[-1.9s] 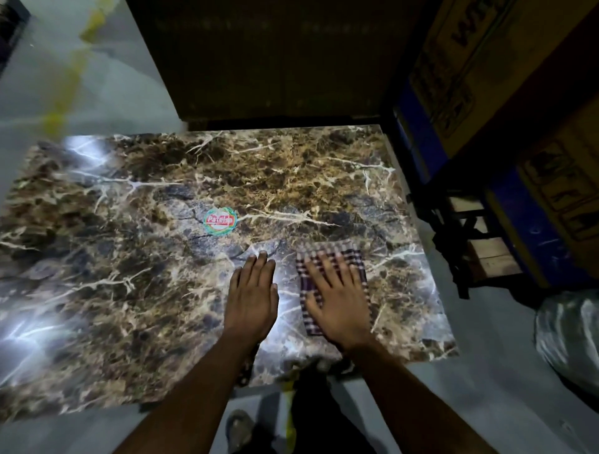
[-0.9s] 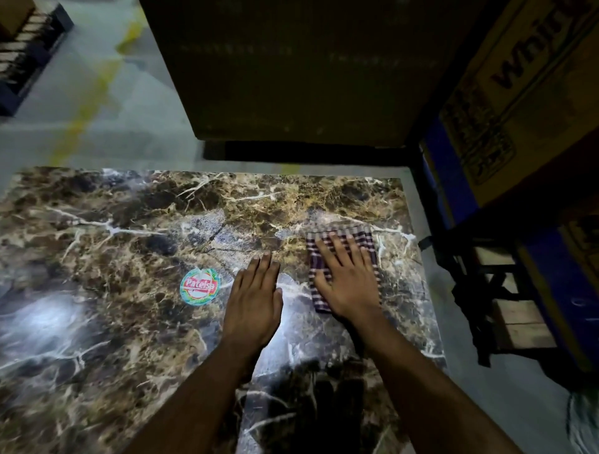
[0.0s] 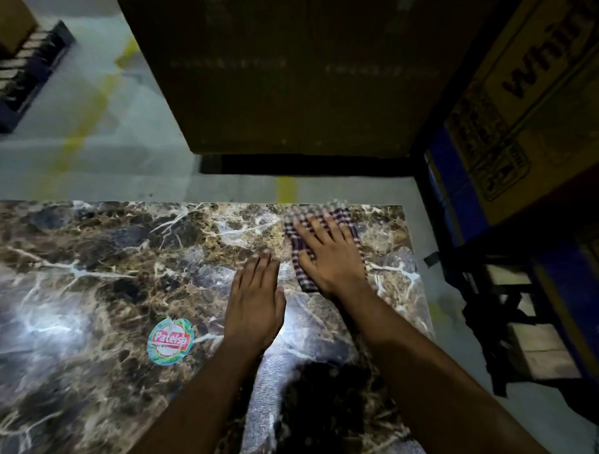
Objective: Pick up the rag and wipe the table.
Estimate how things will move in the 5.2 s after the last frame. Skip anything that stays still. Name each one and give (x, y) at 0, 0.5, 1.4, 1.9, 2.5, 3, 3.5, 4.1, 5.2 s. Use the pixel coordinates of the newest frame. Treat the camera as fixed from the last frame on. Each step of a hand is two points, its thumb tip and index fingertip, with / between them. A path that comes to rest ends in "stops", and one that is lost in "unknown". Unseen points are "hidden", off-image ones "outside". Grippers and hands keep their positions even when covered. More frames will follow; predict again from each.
purple and white checkered rag: (324, 247) (367, 257) (382, 303) (410, 384) (406, 448) outside outside (442, 449) (396, 230)
left hand: (278, 287)/(274, 259) (308, 285)/(303, 258) (308, 310)/(304, 284) (308, 389)/(302, 353) outside outside outside (344, 425)/(336, 408) (348, 276)/(344, 251)
right hand: (300, 251)/(302, 219) (342, 259)/(345, 227) (355, 303)/(357, 267) (380, 382)/(384, 337) (372, 450)/(378, 393) outside outside (407, 445)/(408, 395) (377, 228)/(379, 199)

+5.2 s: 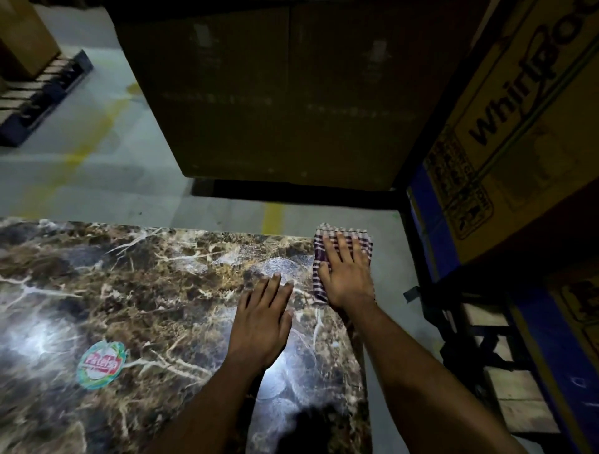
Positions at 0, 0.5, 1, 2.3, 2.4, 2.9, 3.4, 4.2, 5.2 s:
purple and white checkered rag: (343, 265) (282, 260) (111, 243) outside outside outside outside outside outside
left hand: (288, 309)/(288, 284) (203, 315)/(207, 288) (43, 301)/(53, 273) outside outside outside outside outside outside
right hand: (324, 263)/(329, 234) (257, 260)/(264, 234) (75, 241)/(102, 218) outside outside outside outside outside outside

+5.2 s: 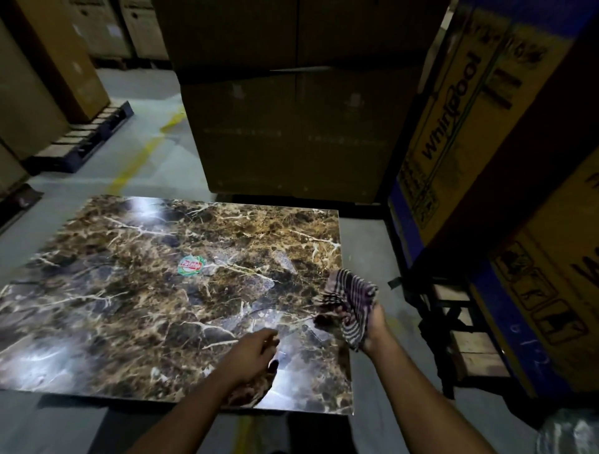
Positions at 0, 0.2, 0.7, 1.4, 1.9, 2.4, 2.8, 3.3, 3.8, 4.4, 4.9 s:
purple and white checkered rag: (348, 303) (308, 313) (158, 300) (137, 291) (135, 274) (139, 269) (137, 285) (145, 298) (56, 304) outside outside
left hand: (273, 349)/(276, 333) (262, 311)/(270, 320) (146, 286)/(159, 278) (108, 269)/(130, 254) (114, 275)/(131, 266) (100, 274)/(106, 254) (98, 288)/(82, 288) (130, 313)/(138, 283) (62, 295)/(71, 283) outside outside
right hand: (362, 288)/(337, 288) (332, 300)/(299, 294) (181, 282)/(163, 284) (153, 280)/(149, 275) (127, 278)/(147, 269) (166, 278)/(174, 261) (187, 281)/(169, 286) (159, 268)/(166, 233) (46, 287)/(57, 282) outside outside

